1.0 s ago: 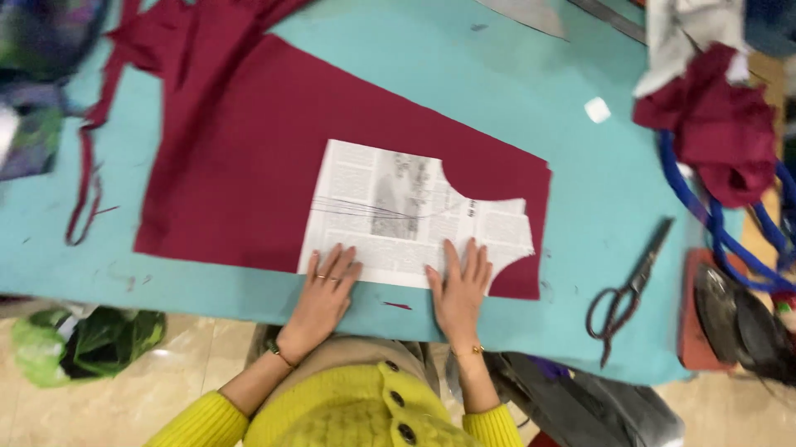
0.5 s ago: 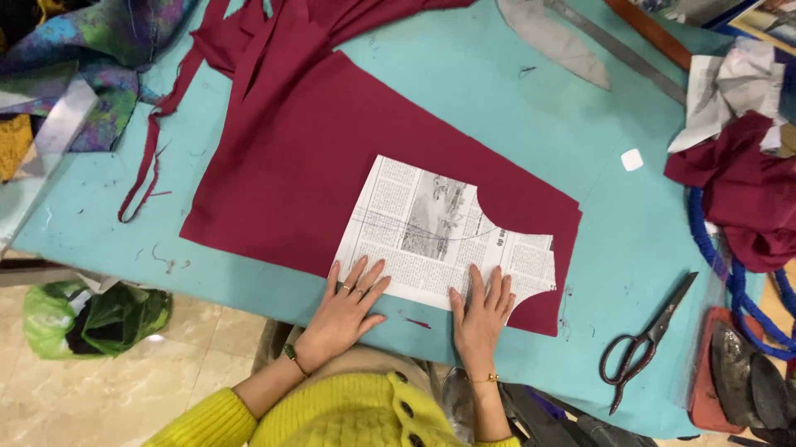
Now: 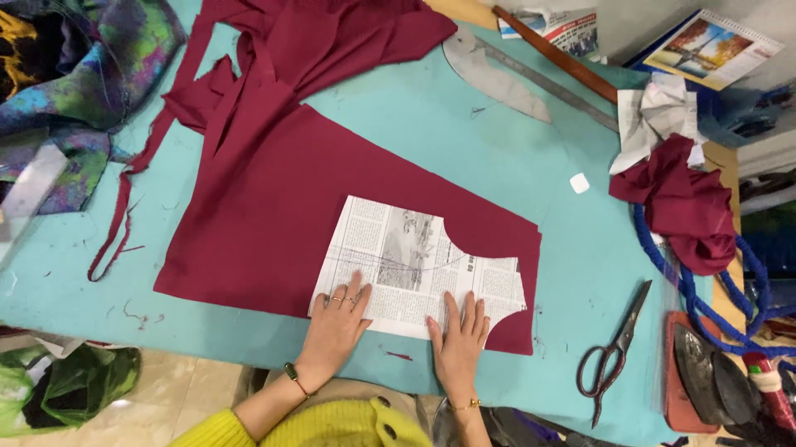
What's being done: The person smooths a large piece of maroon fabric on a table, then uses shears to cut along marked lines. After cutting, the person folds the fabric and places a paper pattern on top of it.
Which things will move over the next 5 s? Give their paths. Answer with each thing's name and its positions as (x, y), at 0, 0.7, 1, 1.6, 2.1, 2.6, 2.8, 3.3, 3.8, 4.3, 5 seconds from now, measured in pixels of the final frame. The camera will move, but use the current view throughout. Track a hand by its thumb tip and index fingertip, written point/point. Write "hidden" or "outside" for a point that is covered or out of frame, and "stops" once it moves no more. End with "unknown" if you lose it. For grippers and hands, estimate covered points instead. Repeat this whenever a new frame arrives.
clear plastic triangle ruler: (19, 184) (19, 184) (19, 184) (19, 184) (2, 187) (271, 213) (386, 262) (414, 275) stops
left hand: (371, 319)/(367, 284) (385, 323)/(383, 258) (382, 323)/(381, 256) (92, 220)/(56, 191) (70, 222)/(22, 197) (279, 272)/(299, 242) (381, 309)/(405, 280) (398, 307)/(410, 302) (390, 318)/(403, 287) (335, 309)/(326, 299) (333, 310)/(324, 299)
right hand: (430, 322)/(447, 295) (436, 316)/(456, 295) (435, 319)/(454, 295) (437, 322)/(455, 295) (440, 323)/(458, 296) (434, 322)/(451, 294) (432, 321)/(455, 303) (432, 322)/(460, 294) (432, 323)/(461, 294) (436, 323)/(460, 294) (490, 346)/(492, 330)

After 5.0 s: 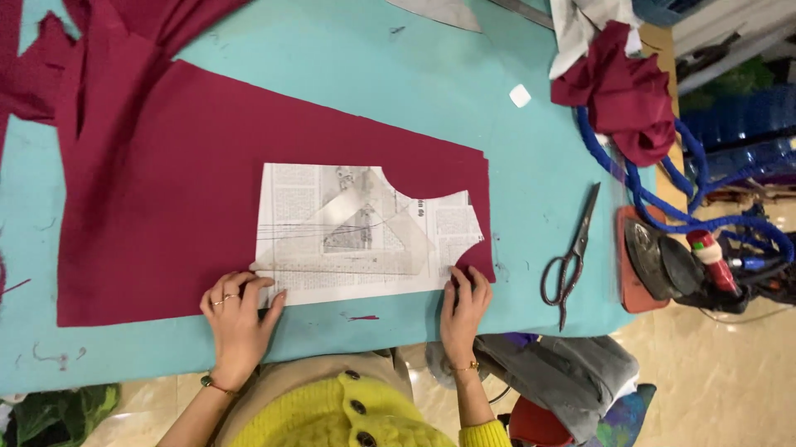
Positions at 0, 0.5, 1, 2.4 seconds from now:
left hand: (281, 292)/(268, 282) (276, 295)/(267, 285) (257, 318)/(267, 298) (254, 321)/(260, 303)
right hand: (452, 286)/(452, 270) (443, 306)/(442, 289) (381, 264)/(384, 244) (370, 268)/(381, 253)

